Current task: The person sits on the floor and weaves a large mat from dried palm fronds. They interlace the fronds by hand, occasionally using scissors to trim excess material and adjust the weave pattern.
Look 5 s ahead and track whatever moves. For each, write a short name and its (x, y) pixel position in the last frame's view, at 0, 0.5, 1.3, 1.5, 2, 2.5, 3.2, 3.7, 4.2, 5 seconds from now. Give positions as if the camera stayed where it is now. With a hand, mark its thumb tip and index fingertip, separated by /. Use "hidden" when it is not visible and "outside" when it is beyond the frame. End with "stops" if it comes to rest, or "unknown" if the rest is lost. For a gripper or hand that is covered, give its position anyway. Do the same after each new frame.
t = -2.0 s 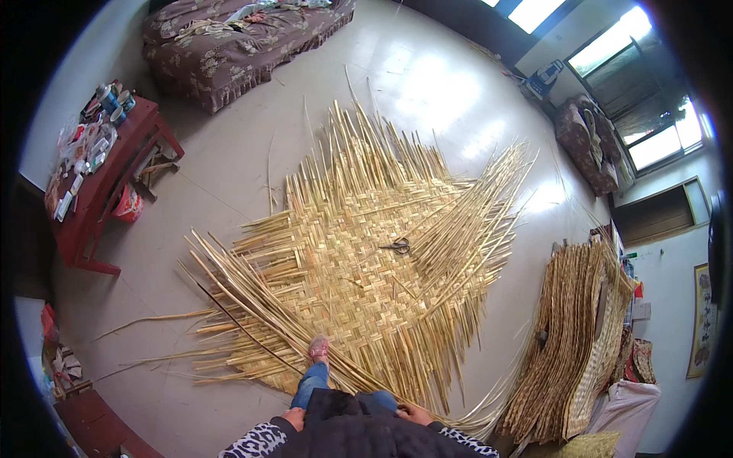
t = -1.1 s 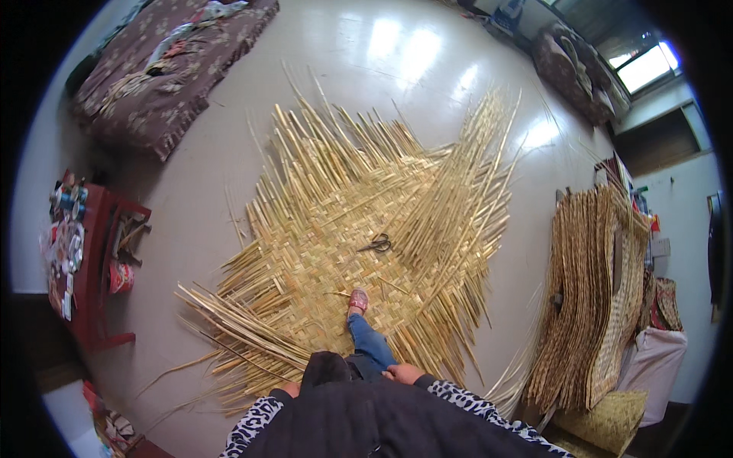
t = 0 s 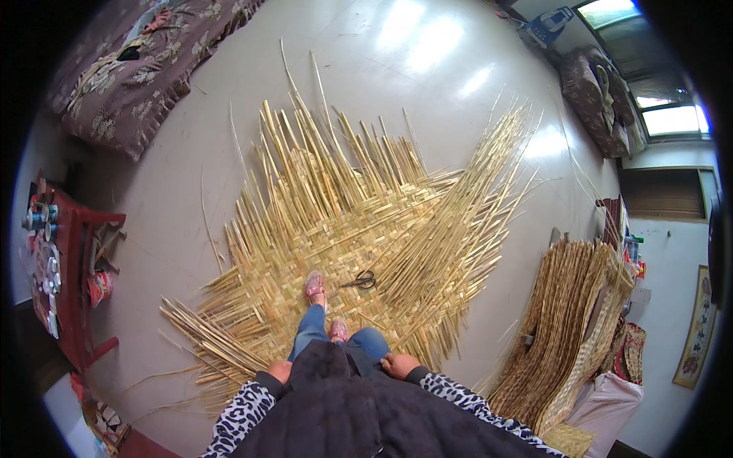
left hand: (297, 366)/(295, 372) (294, 350)/(295, 361) (322, 329)/(318, 344) (325, 332)/(318, 345) (311, 345)/(309, 360) (325, 345)/(326, 360) (310, 298)/(313, 306) (288, 305)/(283, 309) (292, 309)/(284, 311) (345, 282)/(341, 278)
right hand: (382, 361)/(387, 363) (380, 341)/(385, 346) (402, 313)/(404, 318) (407, 318)/(408, 322) (400, 322)/(403, 332) (392, 300)/(398, 307) (381, 272)/(384, 271) (347, 237)/(349, 238) (345, 236)/(348, 236) (354, 267)/(357, 267)

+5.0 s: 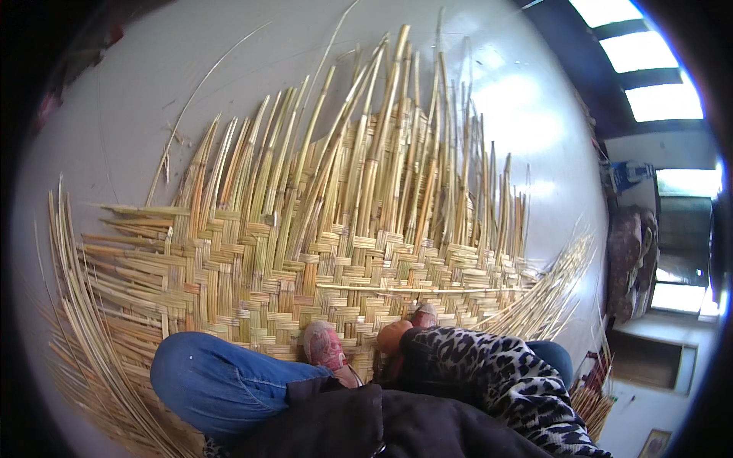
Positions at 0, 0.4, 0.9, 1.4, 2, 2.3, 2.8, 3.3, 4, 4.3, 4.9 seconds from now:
black-handled scissors: hidden hidden (370, 346) (388, 342) (411, 336) (428, 343) (443, 347) (393, 312) (390, 322) (385, 320) (383, 323)
left hand: (354, 361)/(345, 347) (374, 343)/(368, 327) (398, 304)/(390, 286) (215, 336)/(221, 323) (397, 267)/(368, 251) (380, 286)/(349, 268) (374, 374)/(358, 356) (378, 361)/(363, 353) (370, 342)/(356, 332) (351, 260)/(343, 233) (353, 218)/(338, 208)
right hand: (385, 346)/(386, 345) (369, 328)/(370, 321) (373, 351)/(380, 345) (359, 348)/(362, 341) (421, 303)/(420, 301) (436, 311)/(431, 311) (453, 309)/(449, 313) (386, 280)/(396, 274) (364, 313)/(364, 308) (365, 322)/(361, 310) (368, 317)/(366, 311)

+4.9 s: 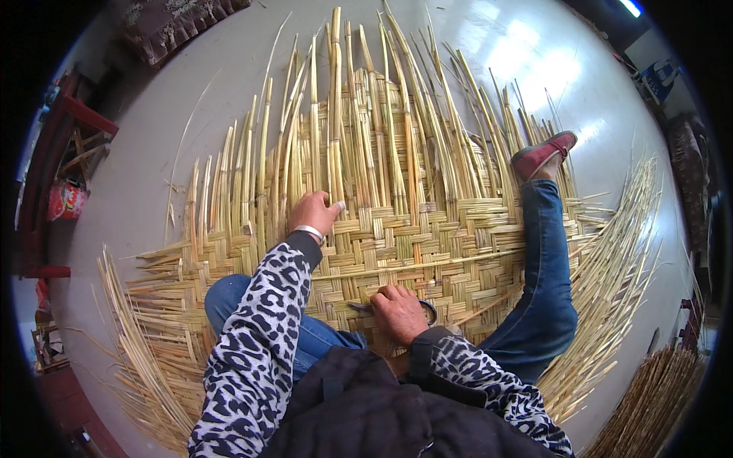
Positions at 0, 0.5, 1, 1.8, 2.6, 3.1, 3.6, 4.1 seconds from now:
short dried frond strip: hidden hidden hidden (318, 156) (343, 150) (351, 160) (360, 142) (348, 134)
left hand: (339, 206)/(325, 201) (332, 210)/(318, 210) (331, 208)/(320, 204) (328, 207)/(322, 205) (334, 213)/(331, 209) (335, 194)/(328, 194) (340, 190)/(334, 190) (340, 181)/(337, 180)
right hand: (380, 309)/(377, 303) (380, 307)/(379, 302) (379, 307)/(378, 301) (380, 296)/(382, 293) (338, 236)/(344, 236) (333, 232)/(341, 233) (348, 250)/(363, 249) (333, 243)/(352, 245)

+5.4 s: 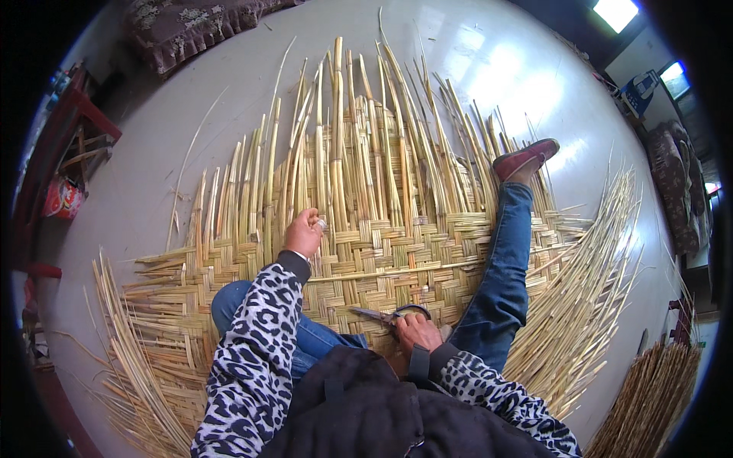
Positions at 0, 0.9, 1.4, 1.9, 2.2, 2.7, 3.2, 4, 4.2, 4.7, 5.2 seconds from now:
black-handled scissors: (393, 318) (391, 291) (367, 267) (364, 270) (379, 292) (388, 321) stops
short dried frond strip: (320, 183) (343, 166) (347, 166) (315, 165) (320, 187) (364, 256) (405, 270) (400, 299) (367, 272) (363, 240) (376, 224)
left hand: (320, 224)/(317, 213) (342, 223)/(337, 225) (342, 224)/(337, 223) (336, 213)/(332, 220) (325, 215)/(325, 223) (360, 276)/(366, 282) (380, 311)/(380, 319) (369, 337)/(376, 341) (352, 316)/(363, 319) stops
right hand: (400, 335)/(402, 328) (398, 307)/(410, 294) (368, 279)/(383, 261) (363, 281)/(380, 268) (377, 302)/(397, 287) (377, 283)/(374, 279) (400, 270)/(400, 272) (456, 230)/(455, 231) (403, 261)/(396, 262) (348, 286)/(344, 292) (351, 294)/(349, 293)

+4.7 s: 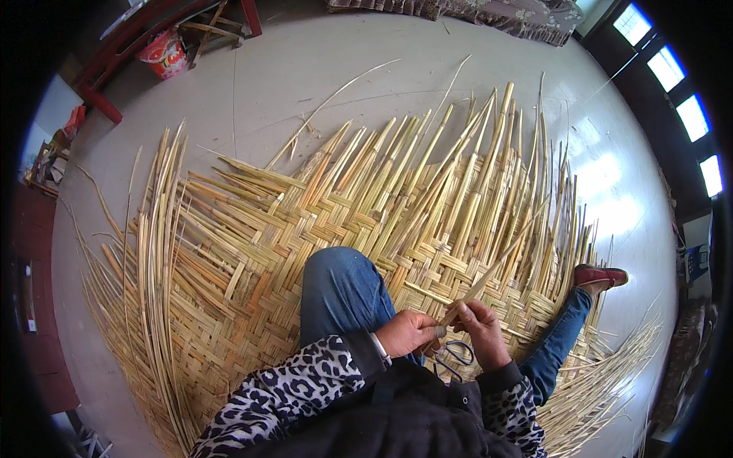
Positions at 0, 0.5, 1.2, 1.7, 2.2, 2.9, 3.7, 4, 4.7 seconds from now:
short dried frond strip: (487, 275) (504, 268) (491, 274) (475, 289) (481, 292) hidden hidden hidden hidden
thin pale frond strip: (512, 324) (512, 324) (512, 324) (512, 324) (512, 324) (512, 324) (499, 330) (492, 328) (568, 211)
left hand: (442, 331)/(444, 338) (437, 336)/(438, 338) (427, 338)/(424, 343) (426, 346)/(427, 346) (427, 340)/(423, 339) (350, 209)/(358, 213) (437, 306)/(434, 298) (414, 288)/(412, 284) (348, 225)/(351, 215)
right hand: (457, 308)/(445, 311) (456, 315)/(450, 314) (440, 326)/(439, 325) (436, 341)/(438, 337) (452, 339)/(451, 336) (551, 362)/(552, 360) (502, 337)/(501, 335) (490, 339)/(493, 331) (656, 324)/(664, 322)

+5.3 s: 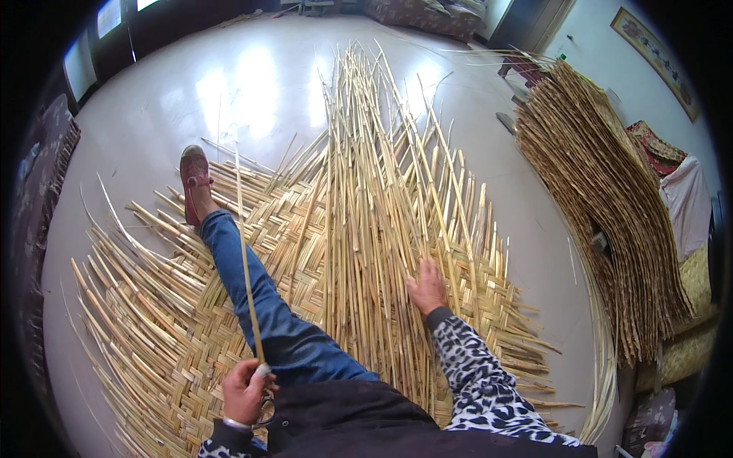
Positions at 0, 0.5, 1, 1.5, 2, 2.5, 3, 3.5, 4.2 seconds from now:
thin pale frond strip: (246, 263) (301, 245) (301, 245) (301, 245) (301, 245) (301, 245) (301, 245) (301, 245) hidden
long dried frond strip: (436, 206) (436, 206) (436, 206) (437, 218) (438, 216) (441, 206) (442, 204) (441, 204) (221, 248)
left hand: (261, 369)/(263, 365) (310, 349)/(313, 347) (301, 350)/(306, 350) (297, 352)/(302, 352) (294, 353)/(300, 353) (293, 354)/(299, 354) (292, 355)/(297, 355) (291, 356)/(298, 355) (275, 348)/(293, 335)
right hand: (409, 278)/(420, 259) (391, 284)/(401, 271) (429, 269)/(431, 264) (442, 269)/(446, 264) (417, 279)/(427, 271) (435, 267)/(439, 261) (439, 263)/(443, 259) (438, 258)/(440, 257) (176, 100)/(173, 104)

